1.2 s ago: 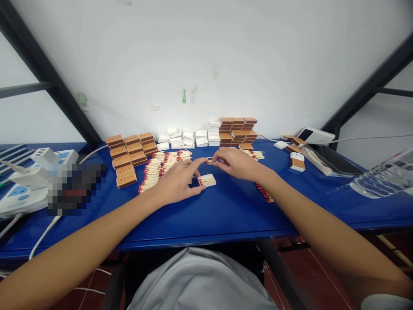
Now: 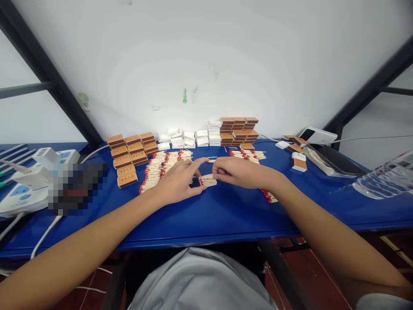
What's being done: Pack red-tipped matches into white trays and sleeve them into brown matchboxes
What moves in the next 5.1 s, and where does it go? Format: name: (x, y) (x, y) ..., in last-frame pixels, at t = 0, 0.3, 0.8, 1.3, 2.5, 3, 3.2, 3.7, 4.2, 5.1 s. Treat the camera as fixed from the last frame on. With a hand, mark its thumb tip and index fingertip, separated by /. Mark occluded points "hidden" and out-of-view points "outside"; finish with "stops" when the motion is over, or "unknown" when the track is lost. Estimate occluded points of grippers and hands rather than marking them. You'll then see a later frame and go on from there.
right hand: (216, 176)/(219, 179) (213, 179)/(215, 182) (212, 179)/(216, 181) (205, 179)/(210, 181) (214, 173)/(217, 176) (218, 162)/(217, 162) (215, 162)/(214, 161) (214, 162)/(215, 163) (214, 162)/(215, 164) (213, 168)/(217, 172)

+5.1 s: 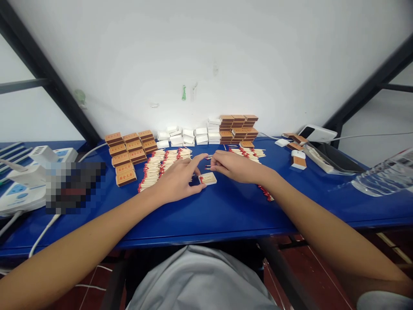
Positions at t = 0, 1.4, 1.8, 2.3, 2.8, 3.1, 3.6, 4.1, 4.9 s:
red-tipped match: (211, 166) (210, 169) (210, 167) (205, 175) hidden hidden hidden hidden hidden
red-tipped match: hidden hidden hidden hidden hidden (210, 157) (211, 159) (211, 159) (204, 175)
right hand: (212, 166)/(216, 170) (213, 167)/(215, 169) (215, 166)/(217, 169) (211, 174)/(211, 176) (206, 176)/(206, 178) (215, 158)/(215, 159) (211, 158)/(214, 160) (210, 159)/(214, 161) (207, 176)/(210, 178)

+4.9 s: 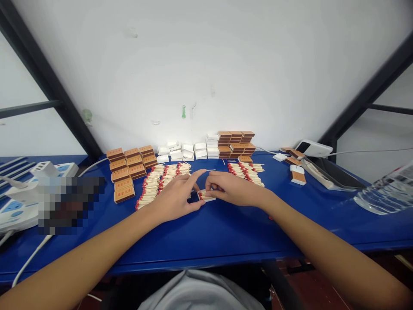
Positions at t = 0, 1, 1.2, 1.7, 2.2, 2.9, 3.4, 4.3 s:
red-tipped match: hidden (210, 172) (210, 174) (209, 172) (200, 189) hidden hidden hidden
red-tipped match: hidden hidden hidden hidden (224, 159) (222, 159) (231, 148) (212, 171)
right hand: (207, 193)/(210, 195) (214, 172)/(218, 174) (215, 174)/(215, 175) (213, 169)/(213, 173) (205, 188)/(207, 193) (221, 156)/(226, 161) (232, 160)/(232, 162) (213, 172)/(217, 172)

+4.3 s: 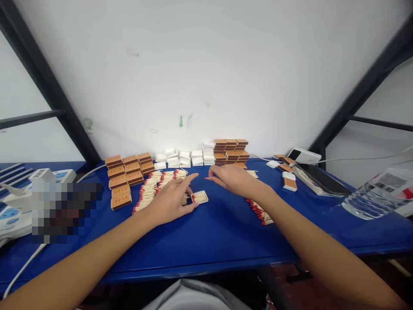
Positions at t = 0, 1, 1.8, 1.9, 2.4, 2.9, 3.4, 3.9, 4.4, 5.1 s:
red-tipped match: (208, 178) (202, 186) hidden hidden hidden hidden hidden hidden hidden hidden
red-tipped match: hidden hidden hidden hidden hidden (235, 184) (233, 186) (201, 197) (203, 196) hidden
left hand: (195, 204)/(199, 176) (195, 203)/(198, 175) (196, 204)/(202, 182) (197, 204)/(201, 189) (198, 205)/(199, 200) (199, 207)/(203, 197) (198, 206)/(202, 192) (198, 207)/(204, 184) (200, 208)/(199, 202) (200, 208)/(201, 195)
right hand: (209, 178)/(213, 178) (204, 186)/(208, 186) (217, 169)/(219, 171) (222, 165)/(225, 169) (219, 167)/(223, 171) (236, 183)/(240, 188) (237, 185)/(239, 190) (206, 197)/(208, 199) (209, 195)/(209, 199) (234, 180)/(236, 184)

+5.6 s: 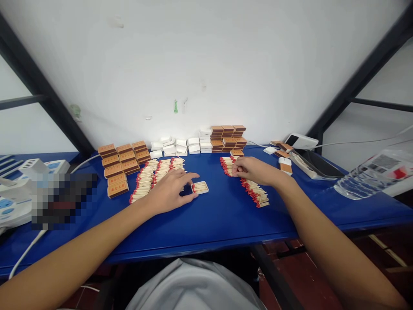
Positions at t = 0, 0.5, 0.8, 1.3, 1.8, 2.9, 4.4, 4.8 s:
red-tipped match: (233, 176) (231, 176) (220, 175) (199, 183) hidden hidden hidden hidden
left hand: (195, 195)/(199, 178) (196, 195)/(200, 178) (196, 195)/(201, 175) (196, 195)/(201, 174) (196, 195)/(201, 176) (197, 195)/(198, 189) stops
right hand: (235, 174)/(236, 177) (233, 174)/(234, 177) (221, 174)/(224, 177) (205, 182)/(205, 185) (205, 182)/(207, 185) (236, 173)/(236, 176) (231, 172)/(231, 175) (230, 172)/(229, 174)

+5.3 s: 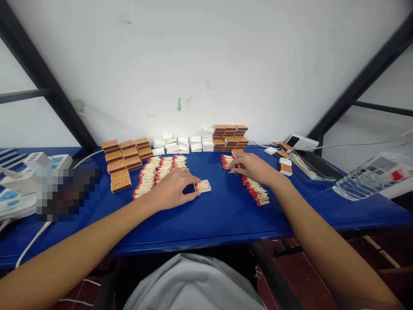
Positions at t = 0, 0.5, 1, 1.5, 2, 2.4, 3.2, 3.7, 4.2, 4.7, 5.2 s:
white matchbox tray: (203, 186) (203, 186) (203, 186) (203, 186) (203, 186) (203, 186) (203, 185) (196, 175) (197, 173) stops
brown matchbox sleeve: (238, 152) (238, 152) (238, 152) (238, 152) (238, 152) (238, 152) (237, 151) (227, 160) (212, 174) (212, 172) (212, 169)
red-tipped match: (230, 172) (230, 172) (227, 172) (199, 181) hidden hidden hidden hidden hidden hidden hidden
left hand: (199, 192)/(201, 185) (199, 192)/(201, 185) (200, 192)/(202, 179) (198, 192)/(203, 172) (199, 193)/(198, 187) (198, 193)/(198, 186) (198, 191)/(202, 177) (192, 180)/(195, 164) (192, 179)/(195, 163) (195, 181)/(196, 168) (196, 179)/(197, 170)
right hand: (231, 170)/(229, 171) (232, 171)/(231, 173) (228, 170)/(231, 173) (202, 182)/(205, 185) (207, 182)/(210, 184) (211, 174)/(214, 177) (233, 152)/(244, 155) (206, 175)/(222, 175) (212, 182)/(210, 173) (210, 179)/(209, 171) (211, 176)/(207, 167)

